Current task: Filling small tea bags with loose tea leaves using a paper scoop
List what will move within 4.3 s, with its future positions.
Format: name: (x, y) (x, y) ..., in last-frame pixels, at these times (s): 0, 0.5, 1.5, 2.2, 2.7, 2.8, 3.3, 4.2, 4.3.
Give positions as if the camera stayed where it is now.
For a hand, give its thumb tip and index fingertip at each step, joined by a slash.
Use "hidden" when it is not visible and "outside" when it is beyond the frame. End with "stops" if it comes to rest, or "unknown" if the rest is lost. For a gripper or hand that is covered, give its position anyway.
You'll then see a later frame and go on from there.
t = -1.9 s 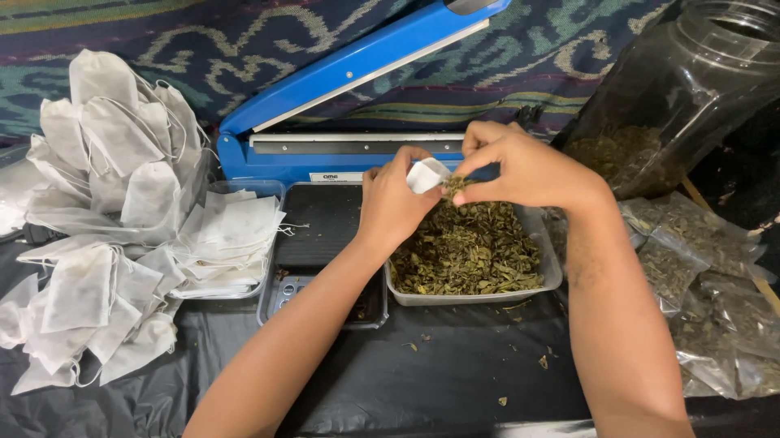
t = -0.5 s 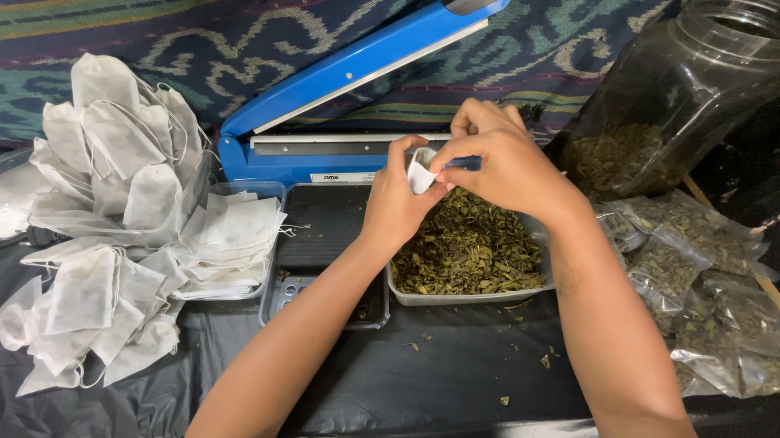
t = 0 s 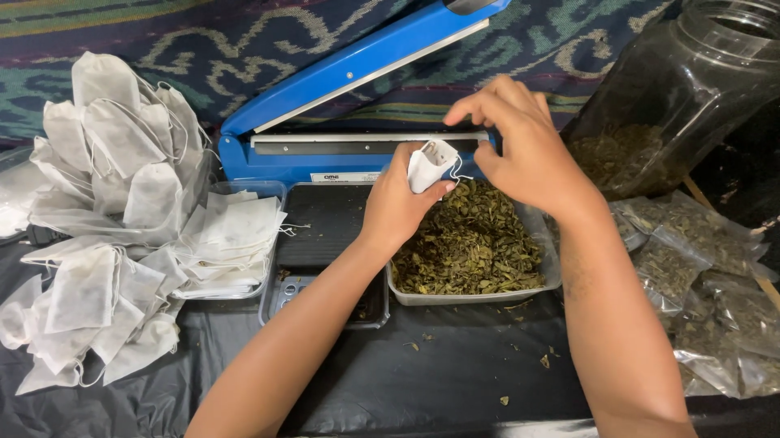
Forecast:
white drawstring tea bag: (430, 167) (430, 168) (430, 173) (418, 159) (417, 159) (417, 158) (416, 156) (439, 171) (432, 165)
left hand: (448, 190)/(422, 151) (447, 188)/(423, 153) (457, 194)/(435, 128) (441, 169)/(427, 149) (440, 167)/(424, 151) (440, 165)/(423, 150) (433, 162)/(424, 151) (453, 187)/(443, 164) (445, 180)/(435, 158)
right hand: (496, 149)/(454, 128) (488, 158)/(439, 147) (453, 170)/(434, 166) (457, 191)/(455, 189) (434, 263)/(443, 255) (436, 260)/(444, 253) (460, 202)/(458, 194) (481, 153)/(477, 151) (474, 179)/(476, 185)

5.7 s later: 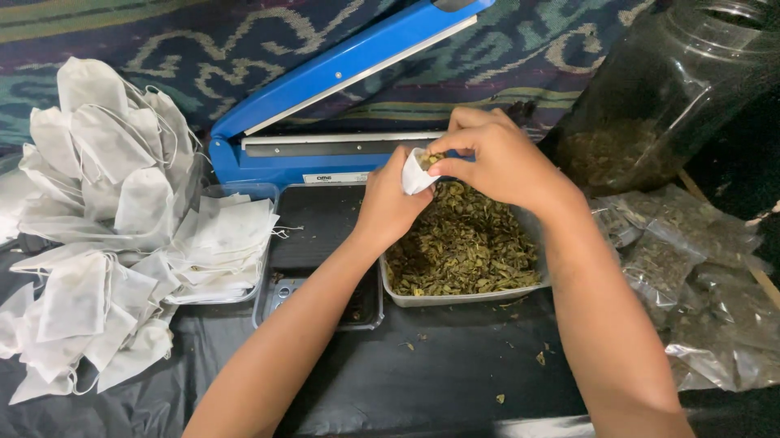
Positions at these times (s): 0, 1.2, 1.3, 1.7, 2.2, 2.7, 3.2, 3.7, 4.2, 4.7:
white drawstring tea bag: (418, 173) (439, 209) (434, 207) (431, 192) (430, 173) (409, 161) (413, 162) (414, 163) (402, 159) (415, 175)
left hand: (427, 181)/(423, 168) (455, 202)/(447, 193) (458, 205)/(446, 193) (454, 210)/(445, 198) (444, 191)/(428, 170) (416, 174)/(406, 159) (422, 176)/(407, 160) (422, 177)/(407, 159) (413, 168)/(401, 137) (430, 180)/(428, 182)
right hand: (433, 170)/(431, 153) (434, 195)/(452, 188) (437, 191)/(452, 186) (438, 187)/(460, 179) (456, 153)/(451, 150) (432, 200)/(428, 184) (419, 238)/(430, 228) (426, 265)/(430, 242) (432, 245)/(434, 234) (446, 191)/(439, 181)

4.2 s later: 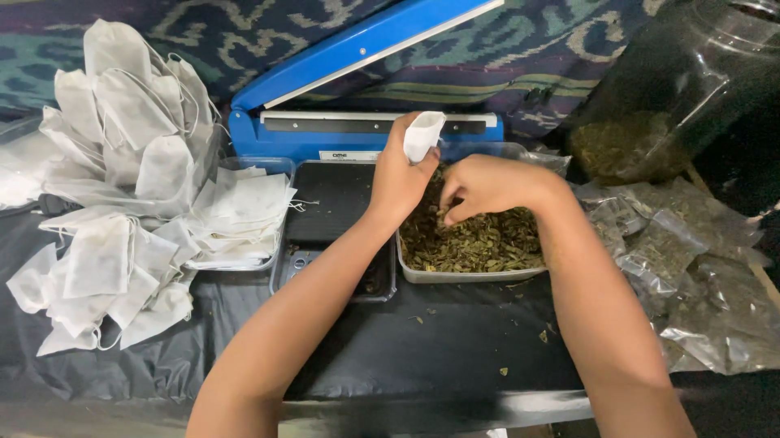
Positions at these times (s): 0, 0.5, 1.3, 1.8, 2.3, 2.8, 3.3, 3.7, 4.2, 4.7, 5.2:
white drawstring tea bag: (422, 136) (434, 154) (440, 161) (437, 159) (443, 160) (438, 160) (452, 172) (452, 161) (446, 160) (432, 147) (355, 200)
left hand: (433, 146)/(422, 115) (449, 159)/(446, 161) (466, 170)/(451, 166) (465, 168)/(447, 168) (467, 166)/(450, 171) (463, 168)/(450, 164) (474, 183)/(456, 136) (462, 169)/(449, 148) (444, 149)/(439, 154) (438, 134)/(434, 134) (343, 207)/(334, 187)
right hand: (447, 224)/(449, 214) (466, 169)/(459, 160) (464, 150)/(454, 154) (466, 177)/(462, 157) (468, 148)/(468, 145) (460, 175)/(459, 164) (463, 155)/(464, 160) (472, 141)/(464, 146) (478, 131)/(461, 122) (469, 162)/(454, 156) (451, 174)/(445, 172)

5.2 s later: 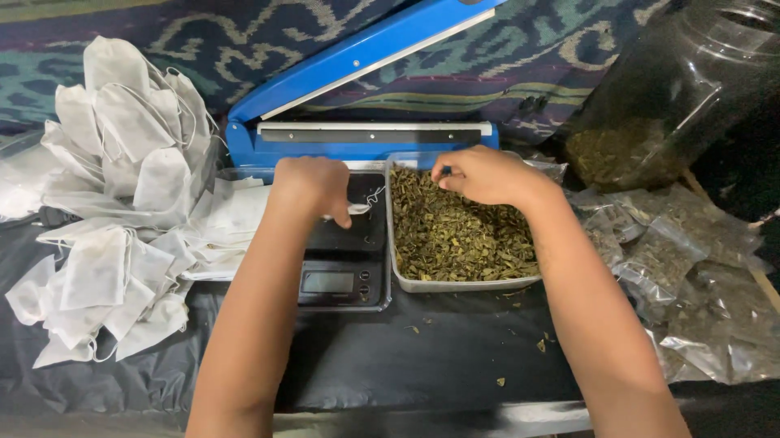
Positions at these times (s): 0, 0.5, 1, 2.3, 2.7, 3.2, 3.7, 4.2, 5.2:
white drawstring tea bag: (352, 211) (342, 222) (339, 227) (414, 178) (401, 162) (383, 169) (214, 97) (65, 139) hidden
left hand: (341, 218)/(332, 198) (347, 223)/(340, 202) (342, 223)/(338, 209) (424, 145)/(432, 144) (412, 140)/(415, 137) (398, 139)/(403, 142) (176, 81)/(191, 61) (27, 128)/(30, 116) (153, 121)/(172, 106)
right hand: (446, 184)/(441, 182) (442, 188)/(437, 187) (440, 187)/(434, 184) (438, 145)/(446, 167) (450, 134)/(457, 148) (446, 148)/(446, 162) (427, 180)/(422, 167) (425, 186)/(422, 184) (419, 189)/(420, 186)

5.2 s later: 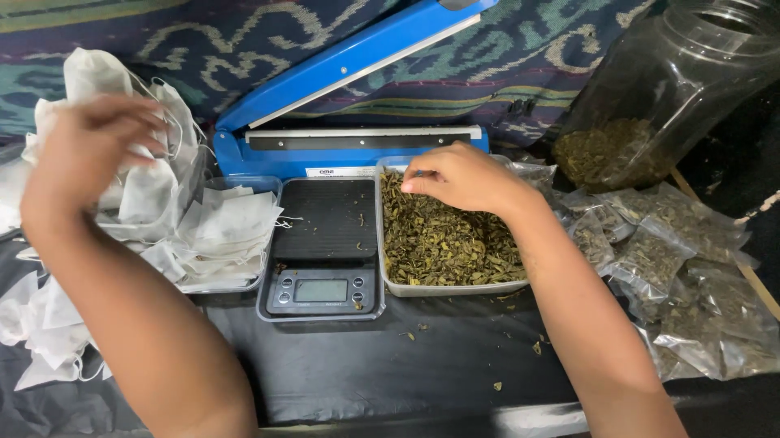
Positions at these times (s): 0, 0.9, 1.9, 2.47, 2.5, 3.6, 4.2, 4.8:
white drawstring tea bag: (238, 219) (242, 178) (434, 141) (429, 170) (428, 172) (416, 196) (409, 195) (409, 196)
left hand: (137, 124)/(156, 109) (221, 169)/(216, 149) (431, 137)/(426, 139) (428, 147)/(428, 163) (426, 148)/(426, 164) (420, 171)/(405, 191) (420, 160)/(424, 152) (410, 137)/(408, 129)
right hand: (409, 190)/(410, 186) (409, 178)/(416, 177) (441, 144)/(446, 160) (433, 169)/(436, 175) (433, 172)/(441, 179) (438, 165)/(444, 174) (415, 167)/(440, 142) (414, 168)/(440, 146)

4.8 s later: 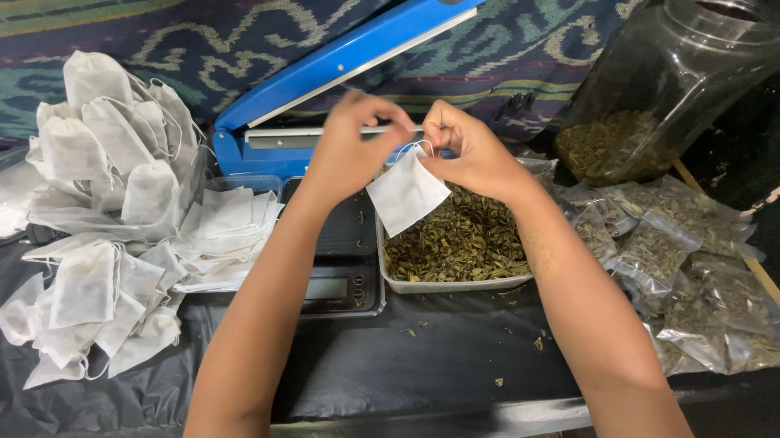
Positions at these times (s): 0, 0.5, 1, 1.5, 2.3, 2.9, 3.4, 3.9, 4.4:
white drawstring tea bag: (407, 193) (407, 198) (413, 185) (412, 179) (404, 166) (409, 195) (413, 158) (406, 154) (401, 151)
left hand: (408, 134)/(406, 126) (407, 132)/(407, 133) (356, 130)/(350, 129) (427, 174)/(403, 178) (396, 154)/(394, 155) (404, 170)/(388, 176) (433, 205)/(433, 122) (435, 198)/(418, 106) (431, 179)/(413, 112)
right hand: (413, 165)/(438, 142) (417, 168)/(431, 143) (423, 162)/(436, 141) (419, 151)/(435, 140) (433, 179)/(417, 180) (413, 212)/(423, 210) (413, 190)/(442, 179) (430, 155)/(414, 166) (423, 154)/(411, 160)

